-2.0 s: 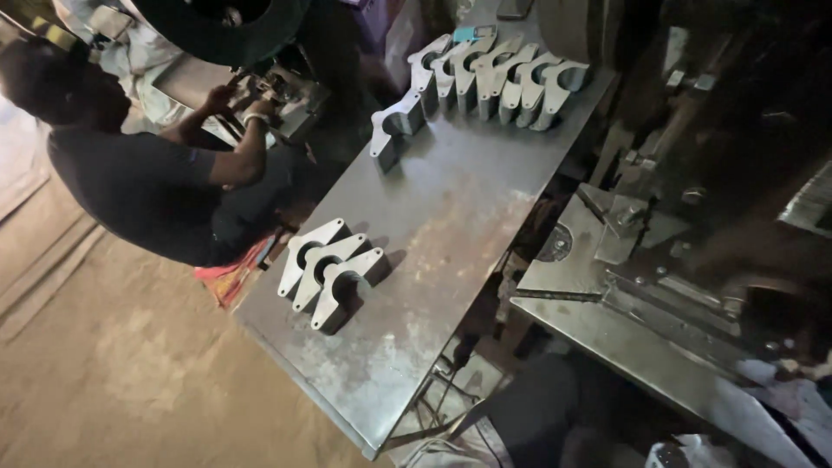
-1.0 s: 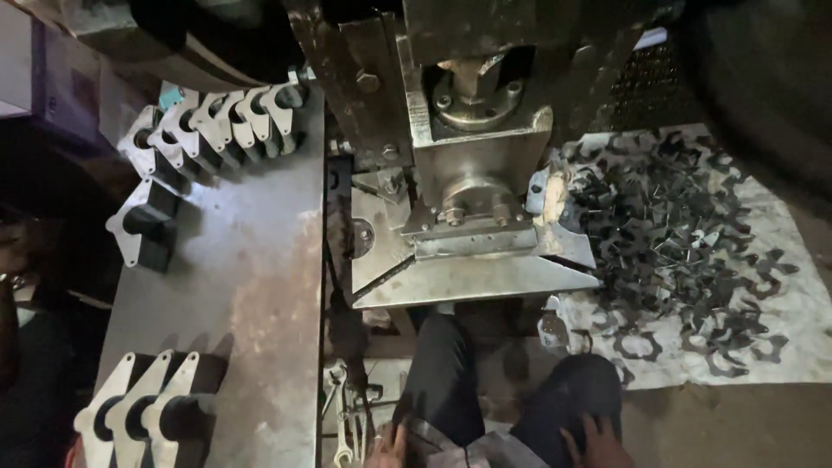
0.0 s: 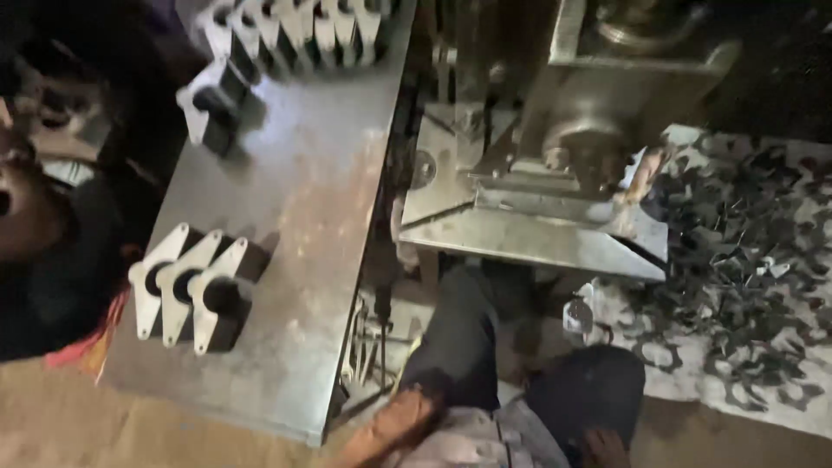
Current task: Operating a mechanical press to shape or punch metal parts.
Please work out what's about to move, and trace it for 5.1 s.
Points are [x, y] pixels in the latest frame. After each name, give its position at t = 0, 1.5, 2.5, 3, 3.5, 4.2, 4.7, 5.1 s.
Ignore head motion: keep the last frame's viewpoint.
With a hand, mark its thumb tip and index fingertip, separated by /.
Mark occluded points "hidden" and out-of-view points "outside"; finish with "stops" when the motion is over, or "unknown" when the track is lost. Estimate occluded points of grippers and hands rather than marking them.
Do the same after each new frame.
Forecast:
left hand: [426, 412]/[424, 398] [400, 348]/[408, 332] [400, 346]/[410, 325] [394, 320]/[393, 299] [377, 294]/[376, 288] [379, 308]/[373, 306] [365, 329]/[360, 313] [237, 372]/[193, 378]
right hand: [576, 439]/[582, 431] [566, 413]/[580, 400] [518, 411]/[512, 393] unknown

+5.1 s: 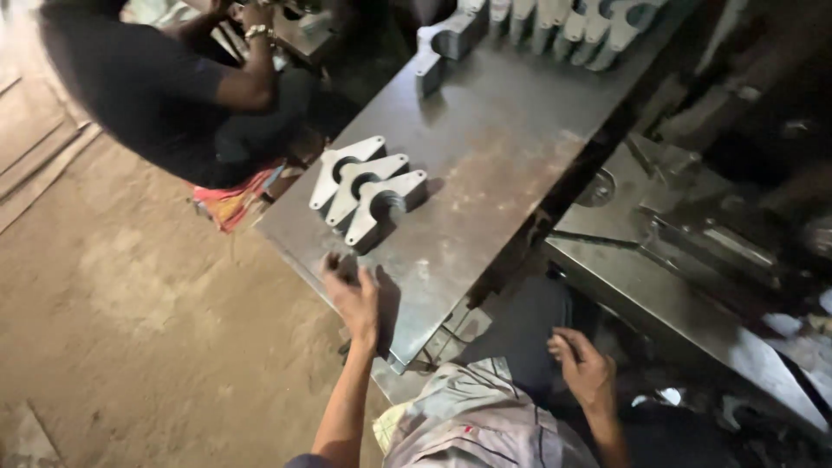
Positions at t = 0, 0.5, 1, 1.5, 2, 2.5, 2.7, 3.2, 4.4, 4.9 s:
stack of flat metal bracket plates: [383, 208] [383, 208] [416, 222] [418, 218] [432, 230] [443, 262] [448, 263] [460, 266] [585, 242] [600, 217]
left hand: [362, 268]/[331, 253] [380, 261]/[363, 243] [426, 293]/[412, 262] [426, 214]/[397, 206] [429, 223]/[408, 233] [441, 249]/[418, 238] [442, 252]/[424, 241] [450, 260]/[433, 250] [589, 233]/[586, 207] [596, 207]/[596, 187]
right hand: [558, 339]/[556, 330] [423, 270]/[426, 248] [420, 248]/[428, 227] [408, 283]/[427, 221] [435, 283]/[443, 234] [443, 317]/[449, 265] [447, 319]/[454, 267] [478, 304]/[485, 284] [560, 273]/[564, 272] [585, 253]/[585, 250]

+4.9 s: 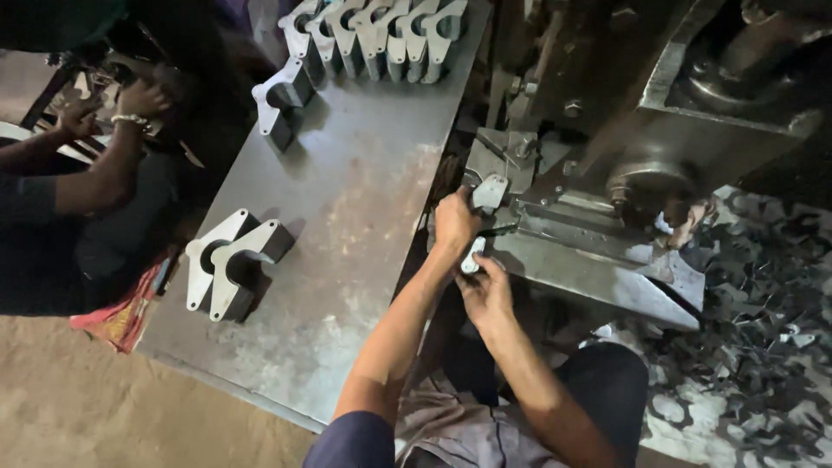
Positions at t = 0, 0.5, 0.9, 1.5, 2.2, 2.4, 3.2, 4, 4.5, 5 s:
left hand: [475, 212]/[468, 195] [484, 192]/[481, 177] [479, 191]/[470, 176] [484, 198]/[471, 168] [494, 193]/[487, 165] stops
right hand: [478, 258]/[479, 255] [493, 288]/[482, 285] [547, 359]/[539, 352] [539, 357]/[530, 351] [538, 363]/[532, 357] [542, 381]/[536, 373] [523, 400]/[515, 404] [520, 387]/[512, 382] [503, 386]/[495, 391] [477, 338]/[469, 336]

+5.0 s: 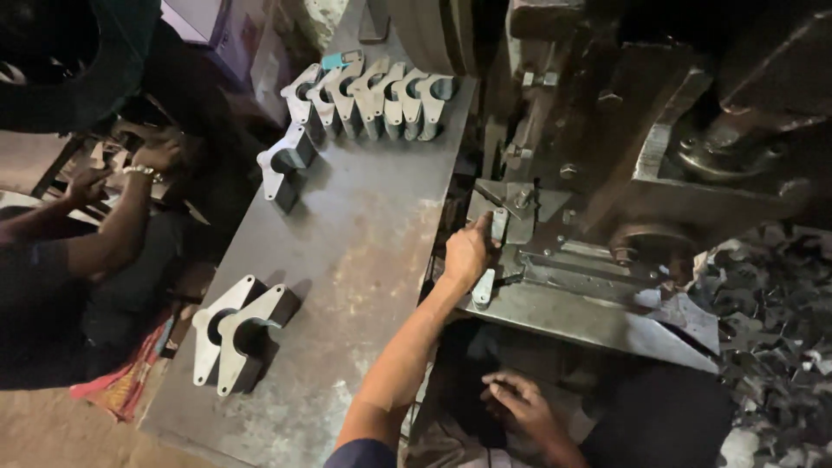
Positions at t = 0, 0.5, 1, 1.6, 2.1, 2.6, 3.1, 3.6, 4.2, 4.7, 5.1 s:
notched metal bracket plate: hidden hidden hidden [514, 267] [565, 277] [565, 278] [562, 266] [573, 270] [566, 271] [568, 269] [593, 273]
left hand: [496, 241]/[489, 212] [494, 238]/[487, 210] [472, 240]/[446, 227] [523, 254]/[507, 254] [559, 278]/[549, 299] [555, 373]/[555, 368] [548, 419]/[545, 410] [548, 416]/[539, 412] [553, 428]/[546, 422] [553, 412]/[554, 407] [569, 313]/[578, 284]
right hand: [494, 388]/[486, 385] [512, 411]/[504, 409] [531, 415]/[524, 408] [566, 371]/[539, 365] [574, 301]/[567, 314] [575, 295]/[561, 309] [570, 291]/[561, 303] [589, 285]/[573, 291] [581, 286]/[564, 296] [580, 283]/[566, 292] [669, 289]/[605, 289]

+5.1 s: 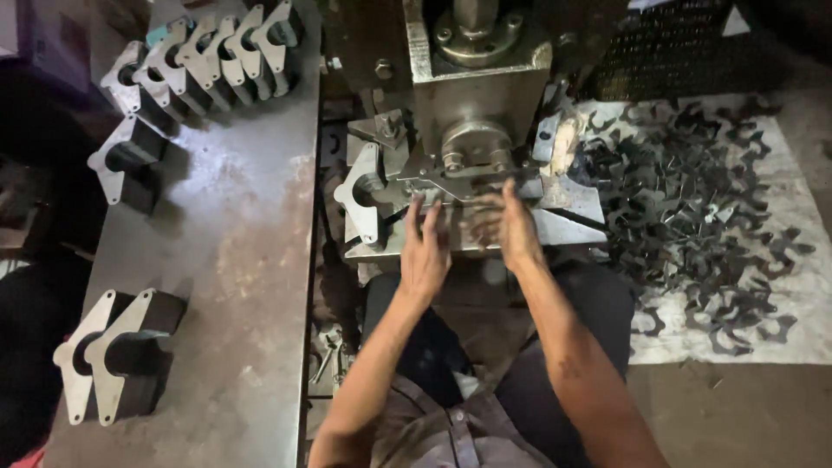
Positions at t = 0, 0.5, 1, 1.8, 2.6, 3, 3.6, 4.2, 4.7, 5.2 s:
notched metal bracket plate: [449, 190] [453, 192] [490, 168] [472, 175] hidden hidden hidden hidden hidden hidden
notched metal bracket plate: hidden hidden hidden [355, 171] [437, 220] [441, 207] [440, 192] [439, 195] [450, 206] [480, 178]
left hand: [440, 234]/[433, 204] [458, 199]/[462, 201] [469, 247]/[474, 244] [353, 184]/[327, 204] [432, 212]/[425, 224] [432, 205]/[435, 218] [449, 258]/[446, 265] [443, 258]/[431, 238] [440, 196]/[441, 198] [462, 238]/[468, 232]
right hand: [514, 183]/[470, 202] [510, 201]/[494, 208] [482, 199]/[479, 195] [473, 198]/[469, 193] [606, 161]/[596, 164] [460, 230]/[452, 253] [455, 211]/[450, 228] [487, 195]/[448, 225] [511, 199]/[483, 191] [472, 202]/[465, 199]

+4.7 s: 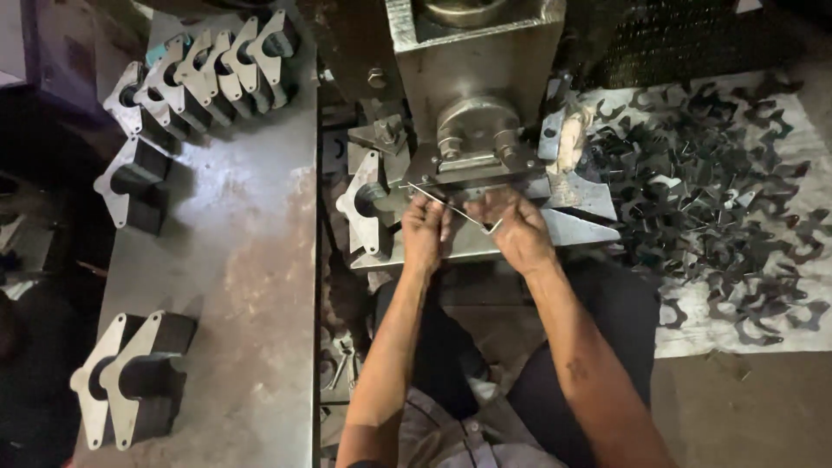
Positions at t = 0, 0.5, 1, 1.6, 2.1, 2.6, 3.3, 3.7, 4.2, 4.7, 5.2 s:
notched metal bracket plate: [455, 211] [484, 180] [479, 175] [488, 176] hidden hidden hidden hidden hidden hidden hidden
notched metal bracket plate: hidden hidden hidden [352, 189] [450, 209] [442, 197] [441, 205] [467, 197] [478, 184] [479, 181] [477, 176]
left hand: [445, 201]/[446, 203] [469, 241]/[475, 235] [367, 207]/[351, 192] [342, 201]/[325, 211] [442, 206]/[440, 219] [436, 192]/[432, 208] [440, 248]/[432, 237] [459, 216]/[452, 194] [474, 214]/[482, 203] [472, 233]/[476, 227] [355, 197]/[333, 211]
right hand: [516, 200]/[487, 194] [477, 205]/[470, 202] [483, 206]/[469, 201] [516, 192]/[510, 170] [494, 210]/[474, 232] [461, 217]/[453, 224] [462, 210]/[458, 227] [504, 195]/[492, 206] [490, 213]/[476, 211] [500, 206]/[483, 197] [490, 206]/[483, 200]

